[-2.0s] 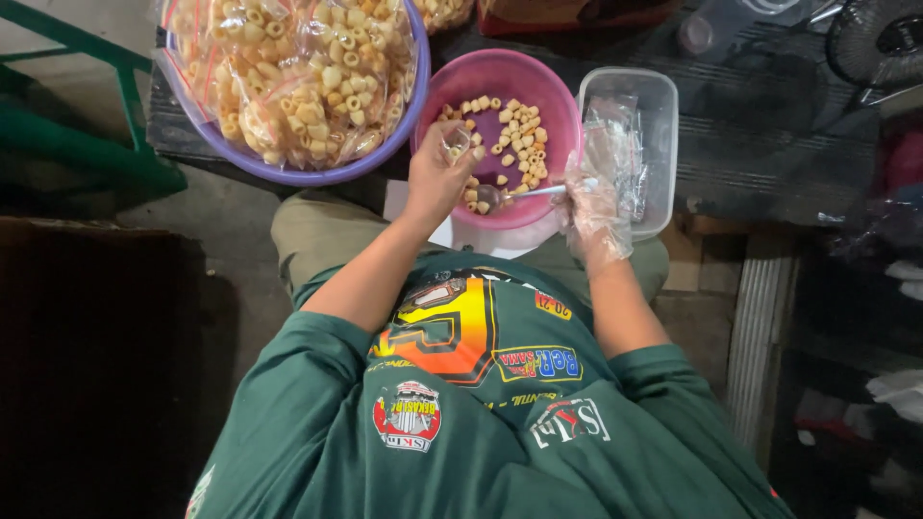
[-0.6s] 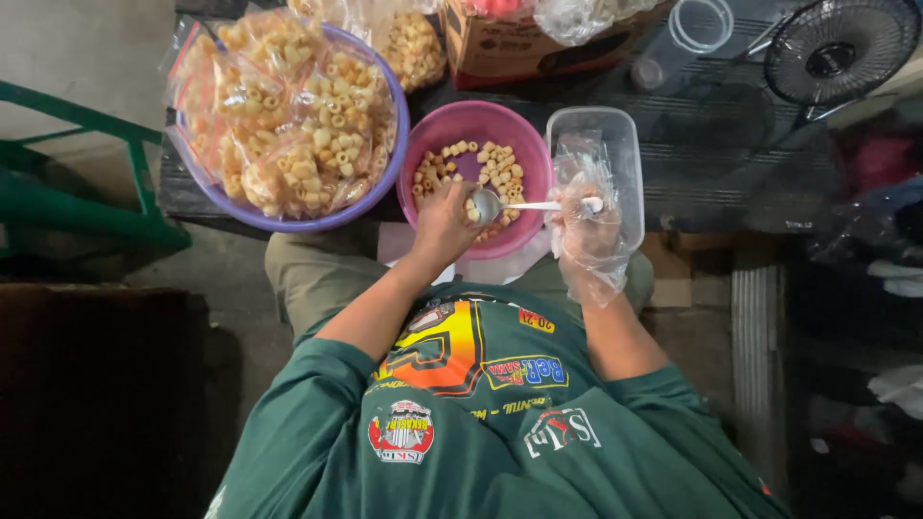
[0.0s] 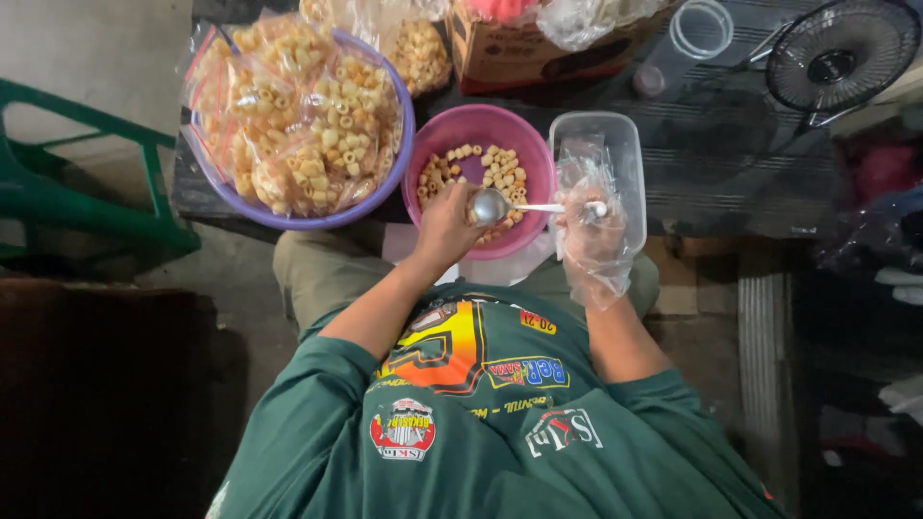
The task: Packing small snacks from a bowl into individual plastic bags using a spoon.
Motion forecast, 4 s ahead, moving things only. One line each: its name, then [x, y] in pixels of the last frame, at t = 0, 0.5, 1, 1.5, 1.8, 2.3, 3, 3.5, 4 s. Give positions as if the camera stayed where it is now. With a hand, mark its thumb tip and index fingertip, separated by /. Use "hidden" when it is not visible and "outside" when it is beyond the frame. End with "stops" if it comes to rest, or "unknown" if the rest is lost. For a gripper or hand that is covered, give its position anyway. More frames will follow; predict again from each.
metal spoon: [531, 208] [520, 188] [489, 221] [500, 219] [485, 218] [490, 221] [469, 184] [466, 184] [429, 174]
small clear zip bag: [475, 211] [465, 201] [440, 185] [439, 185] [439, 186] [441, 187] [475, 207] [456, 191] [455, 200]
left hand: [498, 225]/[479, 189] [488, 214]/[467, 183] [458, 182]/[440, 165] [457, 189]/[436, 164] [458, 189]/[439, 164] [460, 189]/[439, 163] [487, 219]/[474, 187] [472, 193]/[462, 167] [461, 191]/[463, 174]
right hand: [565, 189]/[563, 201] [600, 213]/[567, 210] [507, 220]/[502, 224] [557, 208]/[546, 212] [522, 210]/[522, 226] [543, 210]/[540, 216] [534, 174]/[531, 183] [515, 203]/[514, 191] [495, 220]/[493, 197]

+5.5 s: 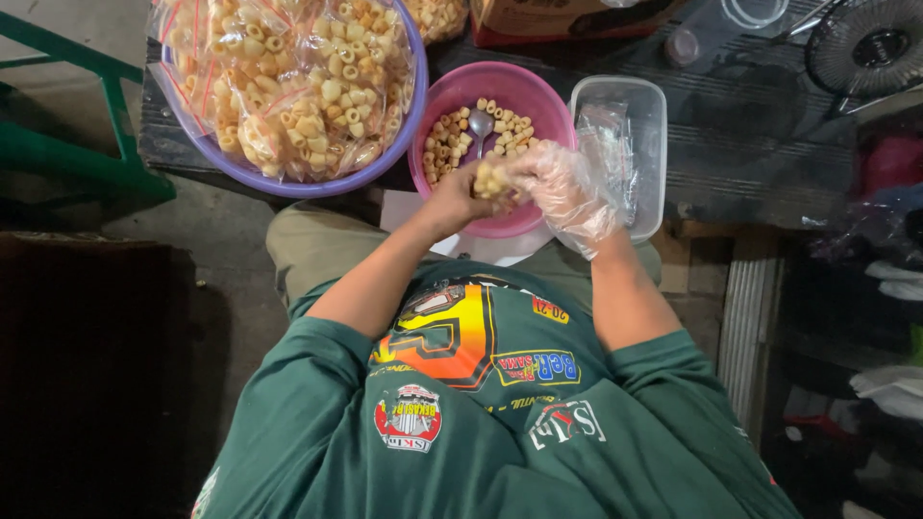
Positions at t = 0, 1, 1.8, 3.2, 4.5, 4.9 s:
small clear zip bag: [492, 182] [498, 192] [496, 197] [352, 98] hidden hidden
left hand: [500, 210]/[503, 175] [500, 185]/[500, 175] [501, 185]/[504, 180] [382, 110]/[373, 103] [484, 225]/[493, 198] [481, 230]/[488, 203]
right hand: [510, 178]/[503, 171] [514, 170]/[516, 167] [512, 176]/[519, 168] [520, 173]/[519, 166] [593, 180]/[600, 177] [593, 184]/[589, 192]

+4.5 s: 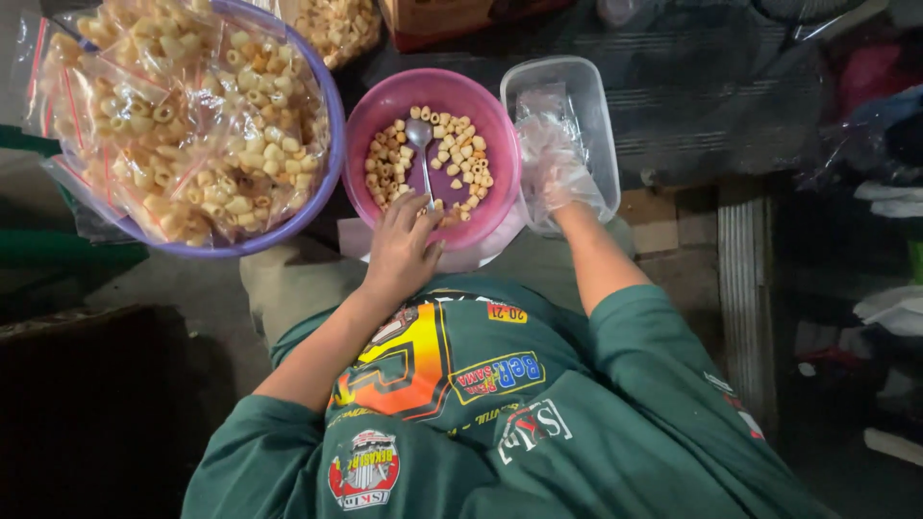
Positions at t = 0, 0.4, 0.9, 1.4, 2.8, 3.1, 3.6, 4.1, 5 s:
small clear zip bag: hidden hidden [553, 148] [563, 146] [558, 154] [557, 155] [521, 171] [460, 179] [447, 159]
small clear zip bag: hidden hidden hidden hidden hidden hidden hidden [443, 174] [530, 204]
left hand: [440, 242]/[441, 215] [439, 245]/[440, 219] [447, 232]/[445, 212] [460, 167]/[457, 159] [393, 136]/[401, 145] [427, 144]/[422, 144] [443, 145]/[450, 155] [459, 165]/[460, 151] [420, 157]/[416, 139]
right hand: [551, 166]/[558, 161] [555, 167]/[554, 174] [576, 166]/[579, 176] [576, 149]/[574, 156] [584, 152]/[579, 156] [582, 144]/[587, 150] [526, 158]/[519, 154] [460, 200]/[466, 181] [585, 150]/[621, 136]

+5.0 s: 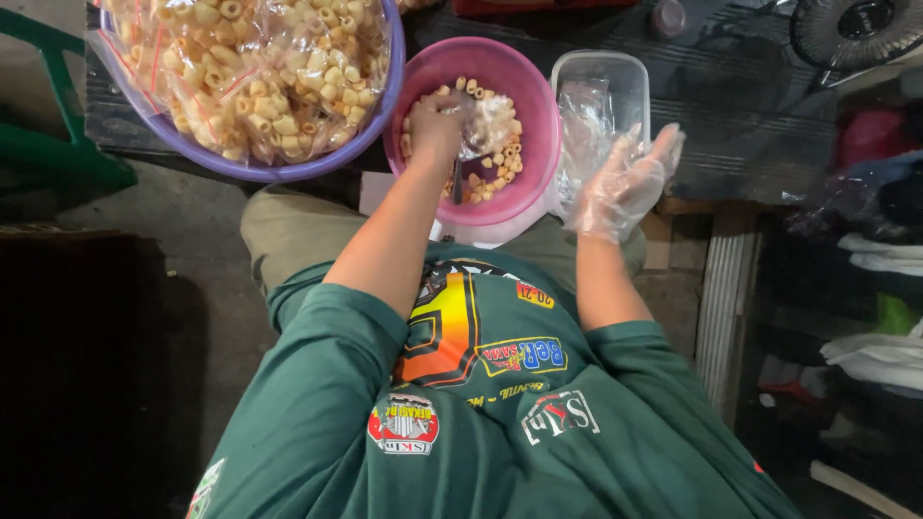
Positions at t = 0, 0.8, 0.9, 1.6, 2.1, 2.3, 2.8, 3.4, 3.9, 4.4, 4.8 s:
small clear zip bag: [486, 125] [512, 120] [508, 118] [512, 121] [515, 132] [515, 132] [514, 135] [518, 145] [505, 150] [501, 162] [503, 150]
left hand: [461, 117]/[458, 99] [497, 110]/[497, 114] [492, 118]/[491, 119] [518, 123]/[514, 126] [513, 137]/[507, 137] [511, 140]/[505, 142] [508, 139]/[501, 144] [510, 147]/[524, 114] [505, 170]/[515, 146] [490, 166]/[508, 148] [493, 158]/[498, 145]
right hand: [631, 135]/[667, 128] [520, 114]/[533, 107] [513, 113]/[524, 102] [524, 115]/[520, 127] [515, 122]/[510, 139] [517, 122]/[518, 131] [519, 132]/[510, 149] [499, 144]/[497, 136] [500, 154]/[502, 144] [493, 164]/[491, 160] [500, 153]/[499, 142]

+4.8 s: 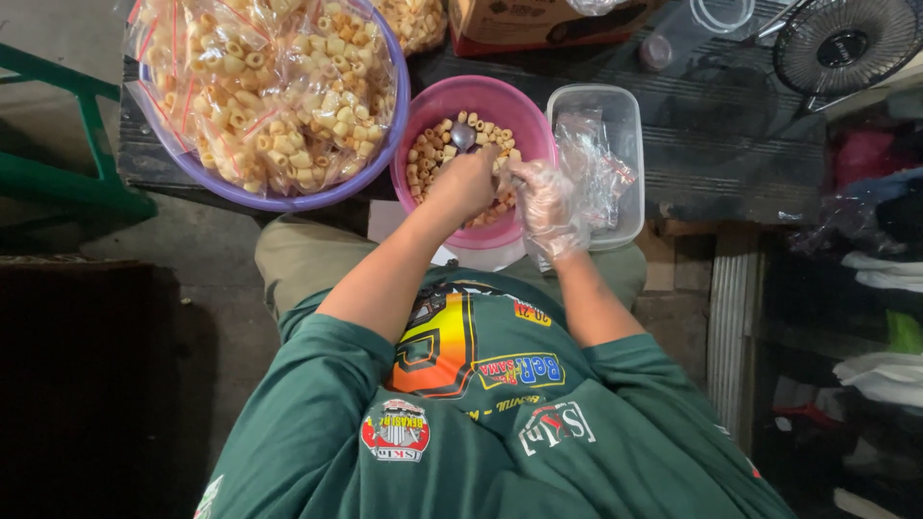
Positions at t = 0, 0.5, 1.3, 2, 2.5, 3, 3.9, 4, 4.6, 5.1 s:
metal spoon: [461, 146] [461, 146] [461, 146] [461, 146] [461, 146] [461, 146] hidden hidden [499, 179] [548, 155]
small clear zip bag: [505, 177] [512, 189] [507, 190] [505, 198] [501, 198] [495, 198] [463, 149] stops
left hand: [495, 185]/[500, 173] [496, 177]/[504, 167] [495, 181]/[512, 163] [506, 198]/[512, 174] [502, 216]/[504, 183] [492, 220]/[492, 188] [485, 167]/[470, 130] [485, 166]/[467, 129] [488, 154]/[468, 124] [490, 160]/[471, 132]
right hand: [501, 180]/[500, 170] [507, 170]/[505, 170] [483, 205]/[488, 196] [487, 195]/[490, 199] [483, 204]/[493, 207] [474, 209]/[490, 208] [476, 182]/[469, 178] [474, 184]/[465, 180] [508, 201]/[501, 176] [561, 151]/[560, 162]

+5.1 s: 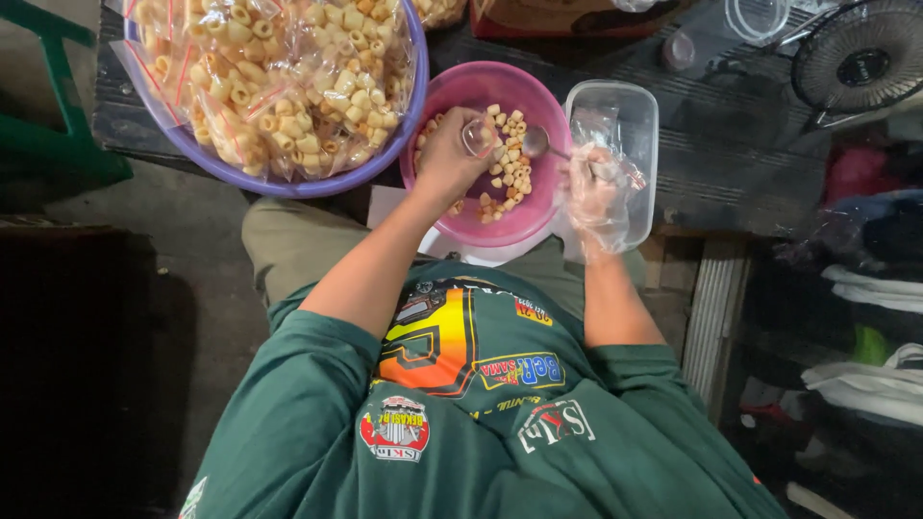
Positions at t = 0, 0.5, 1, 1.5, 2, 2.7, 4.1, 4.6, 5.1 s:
metal spoon: [565, 156] [537, 191] [522, 209] [555, 183] [552, 177] [548, 171] [555, 181] [521, 197] [546, 183]
small clear zip bag: [477, 137] [483, 141] [468, 140] [469, 156] [482, 168] [463, 151] [484, 172] [479, 178] [474, 171]
left hand: [500, 153]/[482, 121] [500, 158]/[486, 124] [482, 151]/[469, 122] [477, 167]/[464, 138] [478, 183]/[476, 146] [483, 165]/[468, 125] [482, 180]/[479, 146] [487, 196]/[486, 152] [486, 181]/[476, 147]
right hand: [574, 149]/[571, 160] [562, 180]/[553, 187] [545, 196]/[551, 195] [593, 165]/[590, 175] [584, 169]/[590, 181] [570, 172]/[567, 177] [607, 161]/[596, 172] [537, 193]/[544, 198] [606, 177]/[584, 186]

